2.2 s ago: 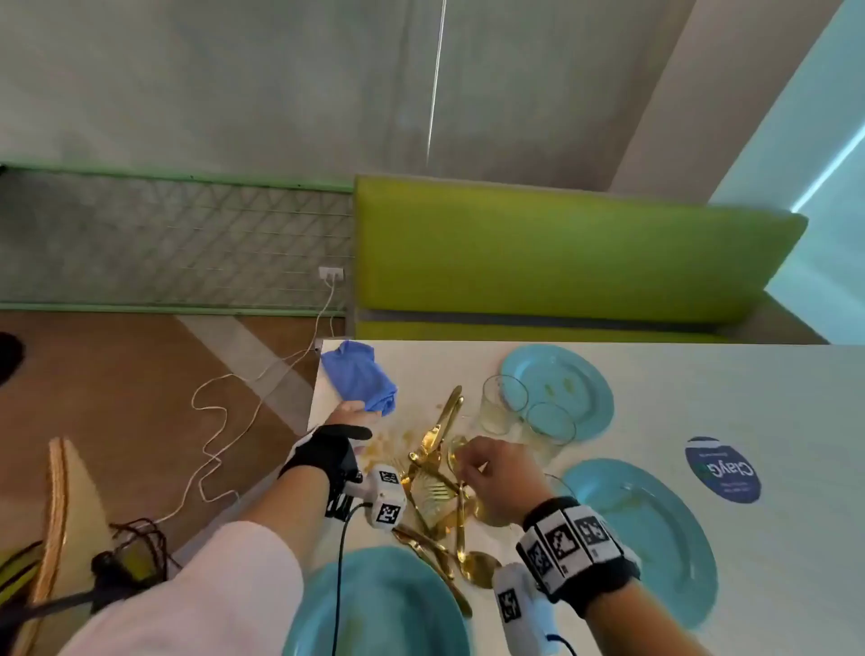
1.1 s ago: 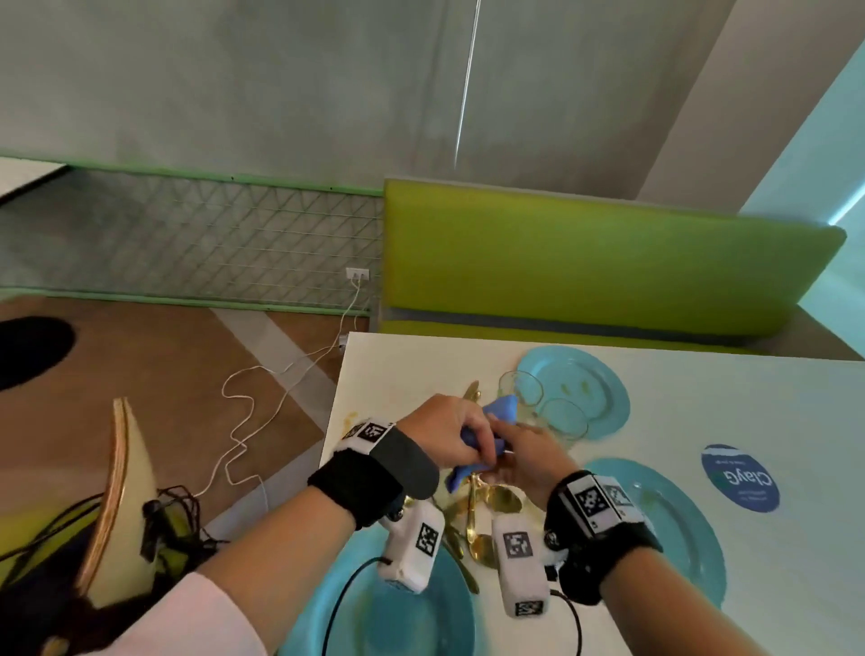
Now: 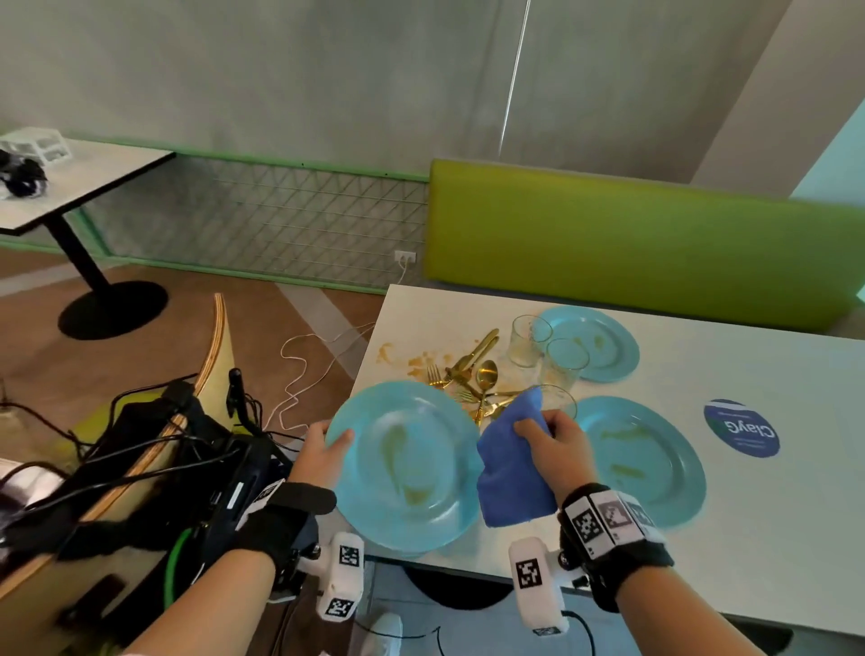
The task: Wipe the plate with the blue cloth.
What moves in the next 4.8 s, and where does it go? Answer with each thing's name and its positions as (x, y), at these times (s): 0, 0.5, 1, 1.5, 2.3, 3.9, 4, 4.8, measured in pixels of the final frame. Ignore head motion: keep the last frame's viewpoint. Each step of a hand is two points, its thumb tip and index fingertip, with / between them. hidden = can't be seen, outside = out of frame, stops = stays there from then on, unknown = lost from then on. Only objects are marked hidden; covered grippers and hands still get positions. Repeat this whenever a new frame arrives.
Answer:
blue cloth: (512, 463) (472, 423) (543, 410) (611, 418) (492, 430) hidden (511, 432) (519, 446)
light blue plate: (407, 464) (491, 417) (539, 462) (544, 464) (529, 424) (401, 463) (386, 475) (396, 486)
left hand: (352, 430)/(347, 427) (415, 382)/(419, 367) (477, 410)/(488, 396) (487, 410)/(500, 396) (450, 395)/(451, 383) (337, 413)/(345, 411) (331, 418)/(335, 428) (358, 453)/(345, 471)
right hand: (520, 423)/(527, 431) (462, 489)/(441, 440) (540, 451)/(521, 405) (601, 423)/(604, 384) (488, 490)/(462, 444) unknown

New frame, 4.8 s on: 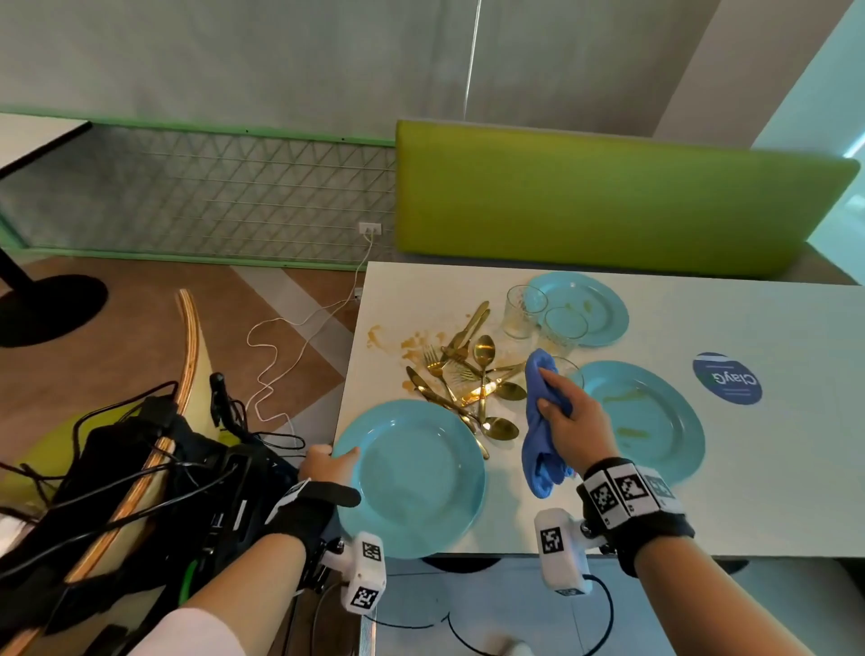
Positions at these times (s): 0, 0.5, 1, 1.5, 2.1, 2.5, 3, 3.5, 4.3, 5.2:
blue cloth: (541, 426) (703, 446) (785, 476) (727, 410) (654, 373) (548, 421) (500, 403) (486, 369) (465, 424) (530, 394)
light blue plate: (638, 421) (638, 421) (629, 418) (676, 420) (590, 414) (543, 374) (536, 355) (531, 358) (471, 377) (408, 479)
left hand: (365, 449)/(352, 469) (589, 451)/(587, 462) (623, 433)/(594, 424) (625, 395)/(641, 385) (527, 382)/(540, 370) (473, 346)/(484, 338) (463, 334)/(477, 330) (461, 344)/(472, 343) (391, 352)/(406, 343) (338, 463)/(334, 461)
right hand: (542, 402)/(535, 369) (711, 421)/(710, 391) (785, 456)/(806, 431) (719, 408)/(728, 384) (655, 411)/(641, 376) (562, 451)/(540, 423) (497, 444)/(491, 401) (480, 404)/(471, 363) (484, 458)/(448, 430) (531, 416)/(529, 374)

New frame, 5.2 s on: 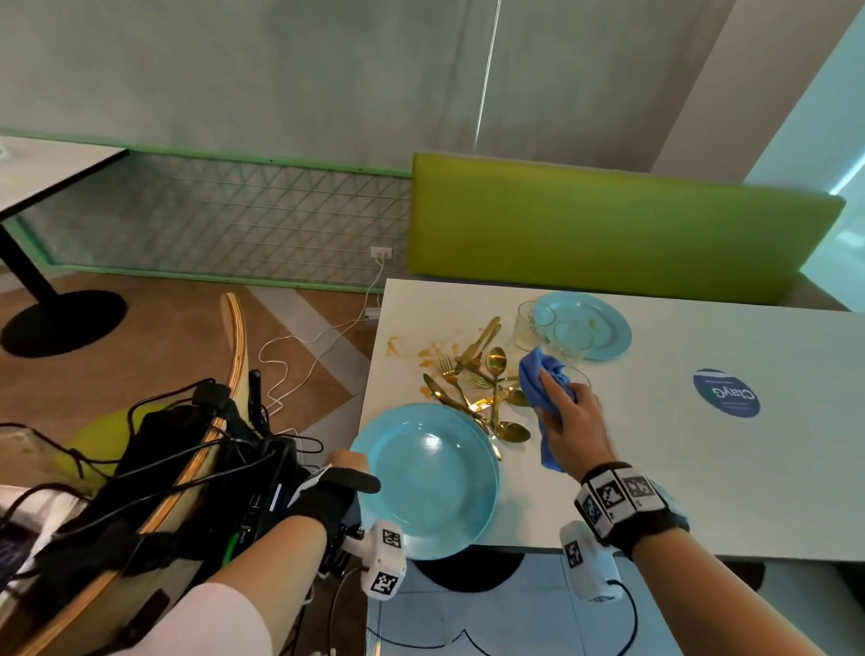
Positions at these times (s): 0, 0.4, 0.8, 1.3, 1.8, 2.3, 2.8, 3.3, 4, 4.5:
blue cloth: (543, 392) (580, 400) (685, 378) (775, 357) (734, 344) (743, 307) (667, 275) (595, 330) (478, 380) (469, 375)
light blue plate: (424, 479) (430, 470) (440, 495) stops
light blue plate: (581, 326) (581, 326) (581, 326) (581, 326) (585, 316) (658, 281) (674, 293) (561, 383) (505, 373) (492, 383)
left hand: (364, 456)/(358, 456) (382, 432)/(377, 430) (570, 337)/(581, 339) (631, 348)/(639, 342) (597, 344)/(611, 344) (648, 286)/(647, 289) (615, 263)/(632, 263) (497, 342)/(498, 328) (440, 346)/(440, 332) (434, 353)/(427, 341)
right hand: (544, 412)/(543, 374) (579, 417)/(592, 372) (684, 388)/(702, 351) (772, 361)/(787, 337) (733, 352)/(741, 331) (740, 315)/(750, 295) (651, 286)/(660, 270) (580, 356)/(585, 326) (481, 417)/(463, 383) (463, 410)/(453, 374)

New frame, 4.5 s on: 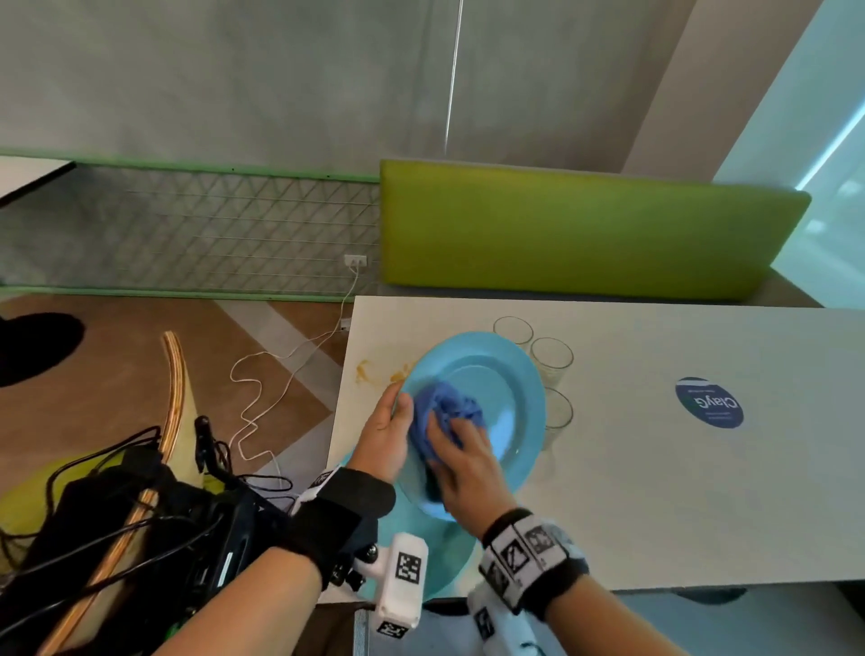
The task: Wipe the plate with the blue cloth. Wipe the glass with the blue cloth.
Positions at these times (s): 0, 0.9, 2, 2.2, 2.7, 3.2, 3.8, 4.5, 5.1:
blue cloth: (443, 417) (515, 434) (539, 461) (574, 459) (631, 419) (631, 380) (588, 354) (563, 358) (547, 372)
light blue plate: (469, 423) (453, 450) (405, 508) (405, 511) (401, 494) stops
clear drinking glass: (556, 414) (556, 414) (556, 414) (556, 414) (556, 414) (554, 413) (568, 360) (551, 353) (537, 362)
left hand: (403, 393)/(397, 376) (388, 412)/(401, 400) (348, 506)/(323, 511) (353, 495)/(327, 499) (538, 439)/(503, 399) (568, 435)/(538, 387) (575, 385)/(586, 346) (538, 375)/(560, 333) (531, 384)/(556, 348)
right hand: (438, 456)/(425, 417) (526, 469)/(498, 435) (536, 473)/(542, 437) (571, 452)/(583, 426) (631, 402)/(636, 385) (634, 367)/(629, 354) (601, 439)/(561, 381) (560, 386)/(544, 362) (553, 398)/(517, 368)

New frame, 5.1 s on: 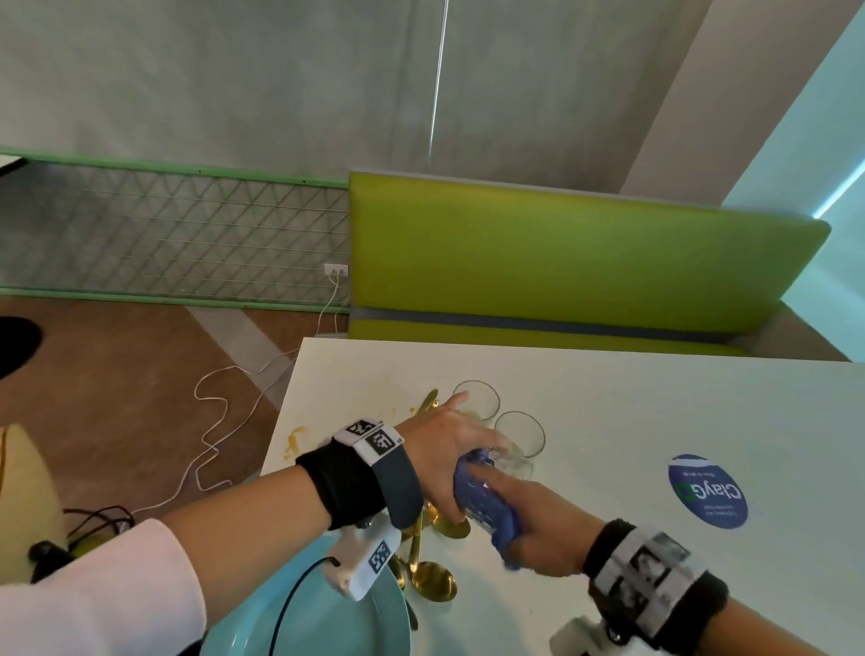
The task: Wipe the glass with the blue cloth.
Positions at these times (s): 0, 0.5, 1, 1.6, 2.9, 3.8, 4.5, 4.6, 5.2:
blue cloth: (488, 503) (484, 490) (449, 479) (407, 475) (471, 427) (575, 410) (670, 452) (655, 435) (509, 475)
clear drinking glass: (477, 484) (472, 470) (437, 463) (400, 461) (336, 362) (336, 353) stops
clear drinking glass: (518, 440) (518, 440) (518, 440) (518, 440) (518, 440) (518, 440) (539, 447) (550, 450) (507, 454)
left hand: (466, 519)/(506, 458) (455, 493)/(495, 434) (421, 492)/(457, 428) (384, 489)/(421, 424) (354, 390)/(326, 355) (511, 468)/(480, 431) (551, 476)/(530, 421) (552, 485)/(545, 414) (507, 476)/(521, 424)
right hand: (493, 543)/(450, 494) (490, 532)/(450, 490) (461, 509)/(423, 490) (424, 503)/(381, 480) (492, 447)/(469, 410) (596, 434)/(585, 402) (691, 487)/(670, 438) (667, 474)/(647, 416) (493, 501)/(475, 468)

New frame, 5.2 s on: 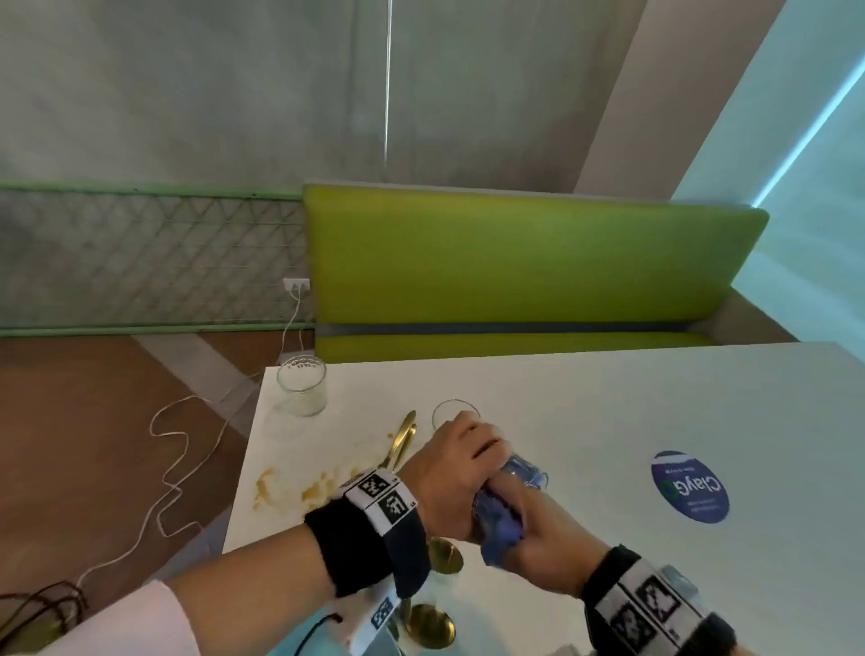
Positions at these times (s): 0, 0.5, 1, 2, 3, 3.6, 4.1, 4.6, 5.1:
blue cloth: (503, 514) (476, 500) (462, 510) (425, 517) (522, 422) (446, 412) (439, 461) (461, 480) (463, 500)
clear drinking glass: (497, 490) (467, 515) (459, 527) (413, 523) (371, 394) (399, 423) (434, 460) (458, 482) (465, 492)
left hand: (500, 514)/(509, 455) (458, 568)/(488, 483) (445, 576)/(478, 494) (398, 563)/(427, 496) (402, 411)/(360, 382) (456, 387)/(458, 401) (420, 495)/(453, 440) (437, 526)/(479, 459) (448, 540)/(488, 462)
right hand: (488, 547)/(466, 509) (468, 557)/(436, 542) (491, 623)/(459, 587) (431, 554)/(420, 562) (541, 442)/(532, 427) (457, 459)/(448, 450) (434, 498)/(418, 472) (463, 534)/(458, 519) (473, 531)/(448, 511)

